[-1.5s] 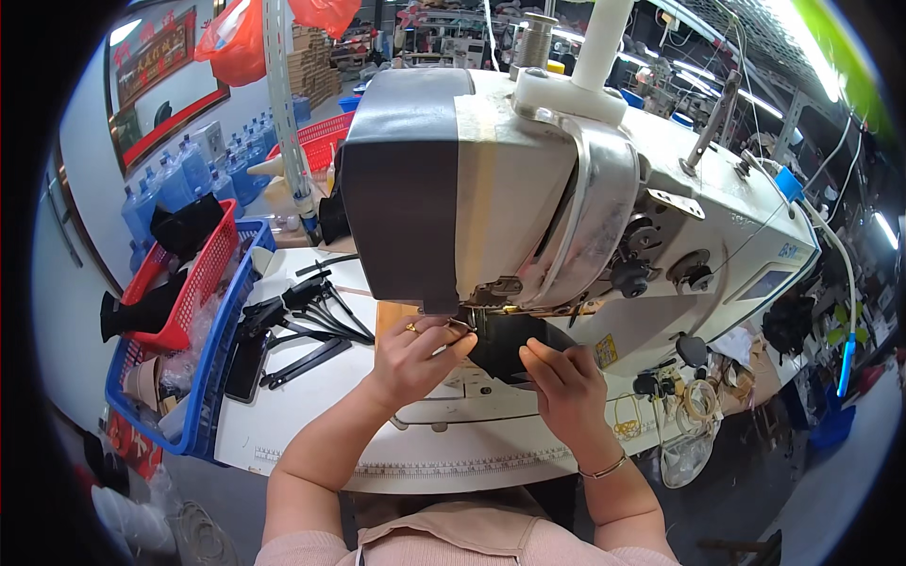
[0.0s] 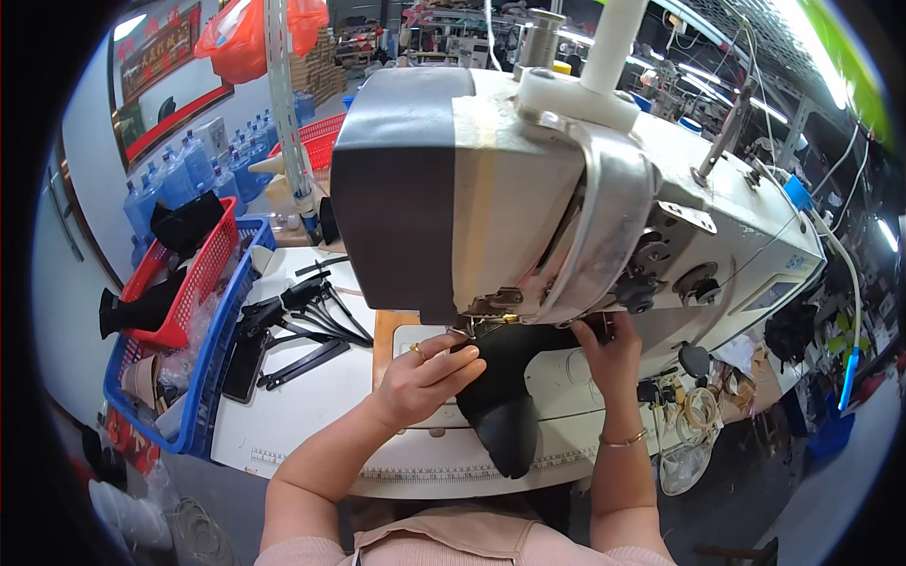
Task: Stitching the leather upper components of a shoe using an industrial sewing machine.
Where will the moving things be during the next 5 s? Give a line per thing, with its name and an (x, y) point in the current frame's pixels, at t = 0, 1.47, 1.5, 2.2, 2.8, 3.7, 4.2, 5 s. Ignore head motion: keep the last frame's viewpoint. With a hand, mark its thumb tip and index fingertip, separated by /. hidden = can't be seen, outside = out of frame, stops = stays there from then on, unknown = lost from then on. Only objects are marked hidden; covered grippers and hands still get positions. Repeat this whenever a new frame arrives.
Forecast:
black leather boot upper: (507, 379) (512, 374) (511, 374) (497, 439) (419, 464) (337, 430) (393, 429) (386, 427)
small metal thread snips: (609, 328) (617, 333) (616, 334) (539, 381) (437, 431) (478, 445) (482, 419) (463, 465)
left hand: (459, 372)/(479, 364) (447, 367)/(480, 350) (448, 366)/(481, 348) (461, 435)/(472, 418) (407, 454)/(422, 434) (414, 469)/(416, 451) (442, 493)/(439, 480) (445, 460)/(446, 453)
right hand: (576, 328)/(593, 317) (602, 331)/(608, 323) (597, 327)/(601, 320) (617, 451)/(639, 425) (439, 438)/(439, 420) (442, 460)/(457, 407) (469, 424)/(473, 410) (469, 477)/(474, 463)

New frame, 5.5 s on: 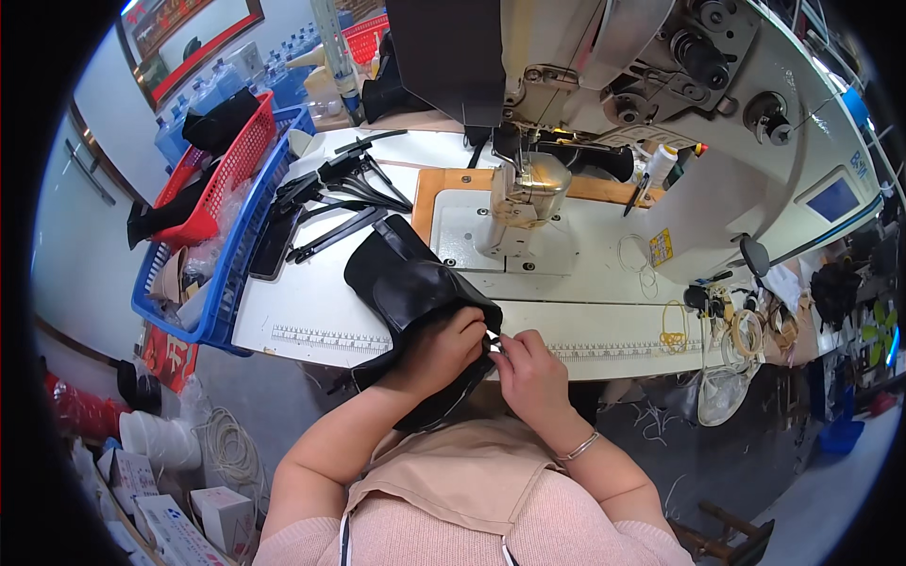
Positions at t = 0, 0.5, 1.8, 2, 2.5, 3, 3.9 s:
black leather boot upper: (418, 297) (416, 296) (422, 319) (422, 319) (382, 309) (458, 306) (455, 329)
small metal thread snips: (495, 344) (493, 337) (573, 330) (526, 319) (537, 322) (579, 317) (530, 224)
left hand: (480, 342)/(484, 331) (473, 339)/(478, 326) (351, 362)/(334, 357) (347, 263)/(344, 253) (388, 215)/(381, 194) (431, 352)/(450, 228) (431, 335)/(369, 192)
right hand: (497, 357)/(503, 343) (495, 350)/(501, 334) (558, 329)/(566, 316) (501, 317)/(506, 289) (474, 351)/(506, 240) (533, 345)/(556, 318) (488, 245)/(474, 220)

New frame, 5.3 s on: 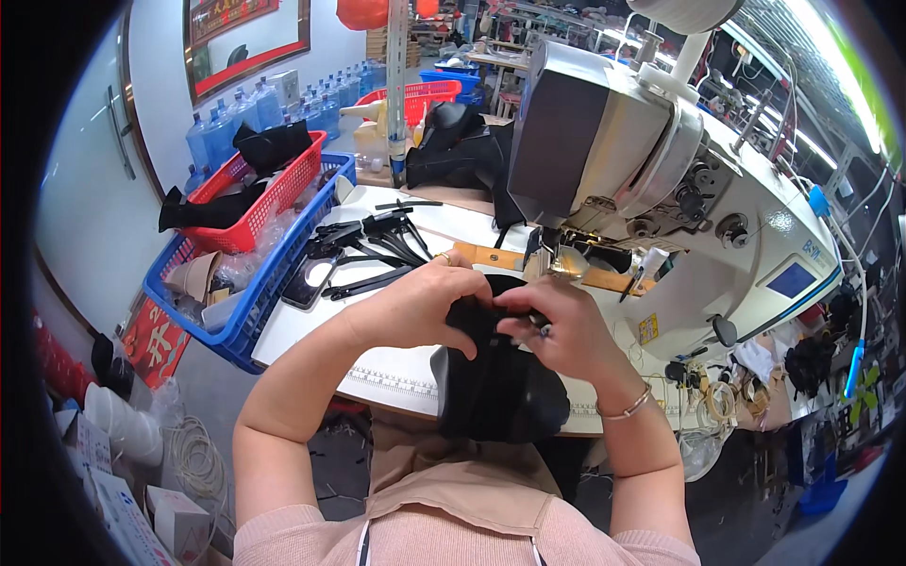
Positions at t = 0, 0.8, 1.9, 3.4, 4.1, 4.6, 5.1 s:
black leather boot upper: (491, 371) (506, 371) (517, 376) (490, 384) (497, 399) stops
small metal thread snips: (534, 325) (544, 321) (586, 346) (540, 344) (545, 357) stops
black strap with buckle: (365, 283) (365, 283) (365, 283) hidden (502, 350) (505, 355) (506, 362)
left hand: (468, 355)/(485, 308) (501, 348)/(504, 338) (532, 440)/(533, 433) (457, 333)/(460, 330) (497, 358)/(486, 354) (501, 361)/(490, 357) (498, 370)/(501, 325)
right hand: (506, 324)/(512, 302) (512, 323)/(507, 311) (559, 339)/(563, 328) (505, 361)/(498, 344) (510, 370)/(505, 353) (512, 368)/(508, 357) (516, 366)/(515, 360)

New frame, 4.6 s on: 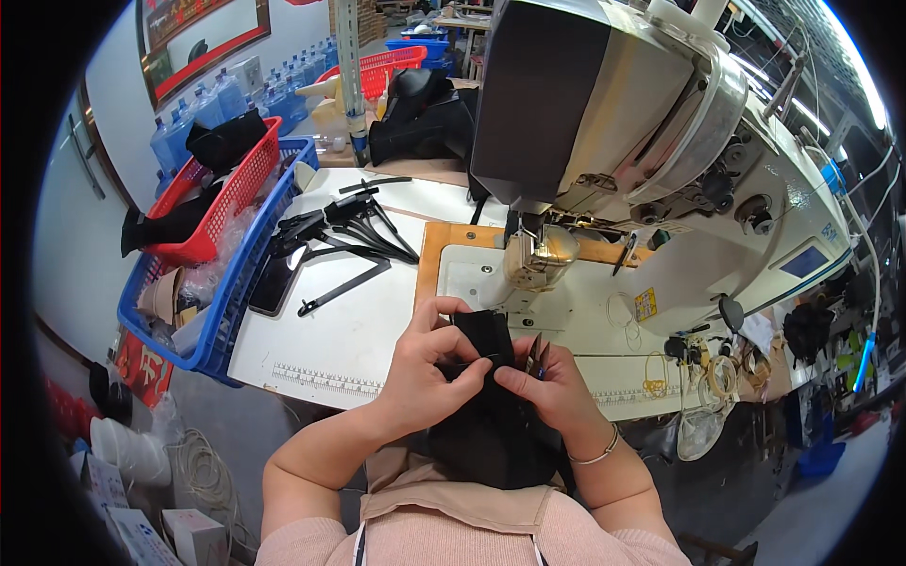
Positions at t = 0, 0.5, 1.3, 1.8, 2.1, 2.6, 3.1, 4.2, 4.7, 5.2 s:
black leather boot upper: (488, 406) (486, 405) (486, 335) (481, 326) (480, 327) (481, 327) (483, 326) (487, 326) hidden hidden
small metal thread snips: (538, 358) (540, 358) (571, 278) (566, 283) (566, 283) (569, 288) (571, 289) (578, 297) hidden hidden
black strap with buckle: (488, 358) (490, 365) (473, 287) hidden hidden hidden hidden hidden hidden hidden
left hand: (484, 367)/(472, 364) (483, 373)/(482, 322) (518, 250)/(528, 227) (523, 248)/(540, 200) (530, 242)/(542, 201) stops
right hand: (497, 373)/(493, 359) (502, 369)/(501, 361) (534, 279)/(537, 289) (527, 285)/(526, 289) (527, 285)/(526, 290) (530, 286)/(528, 288) (532, 285)/(532, 290) (542, 292)/(548, 289) (828, 287)/(822, 277) (840, 274)/(835, 268)

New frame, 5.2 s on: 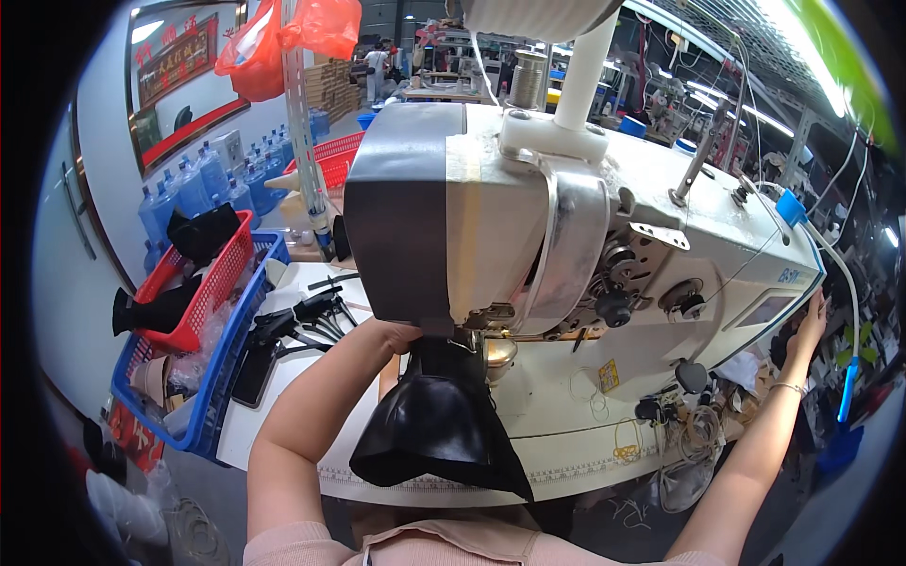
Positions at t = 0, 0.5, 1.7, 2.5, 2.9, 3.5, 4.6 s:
right hand: (818, 290)/(812, 285) (801, 308)/(795, 301) (689, 376)/(687, 385) (819, 296)/(806, 295) (813, 305)/(806, 296) (816, 299)/(812, 294) (809, 305)/(803, 302)

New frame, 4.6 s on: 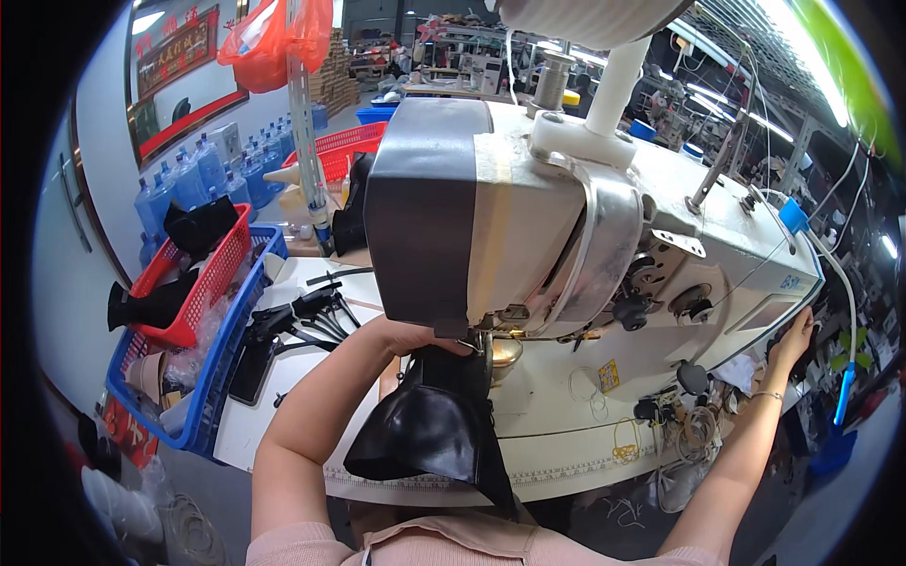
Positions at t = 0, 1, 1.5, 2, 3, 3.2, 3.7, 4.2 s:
black leather boot upper: (432, 422) (454, 415) (377, 446) (359, 435) (368, 419) (377, 427) (377, 421) (366, 431)
small metal thread snips: hidden hidden hidden (498, 457) (471, 466) (461, 474) (448, 474) (474, 457)
left hand: (470, 356)/(479, 317) (478, 330)/(490, 313) (371, 399)/(357, 378) (396, 502)/(405, 495) (416, 489)/(420, 489) (413, 495)/(424, 494) (413, 496)/(423, 494) (404, 539)/(401, 528)
right hand: (806, 310)/(800, 307) (696, 398)/(692, 389) (499, 424)/(491, 415) (505, 464)/(482, 423) (460, 471)/(453, 453) (461, 481)/(458, 466) (447, 476)/(447, 466) (441, 473)/(447, 434)

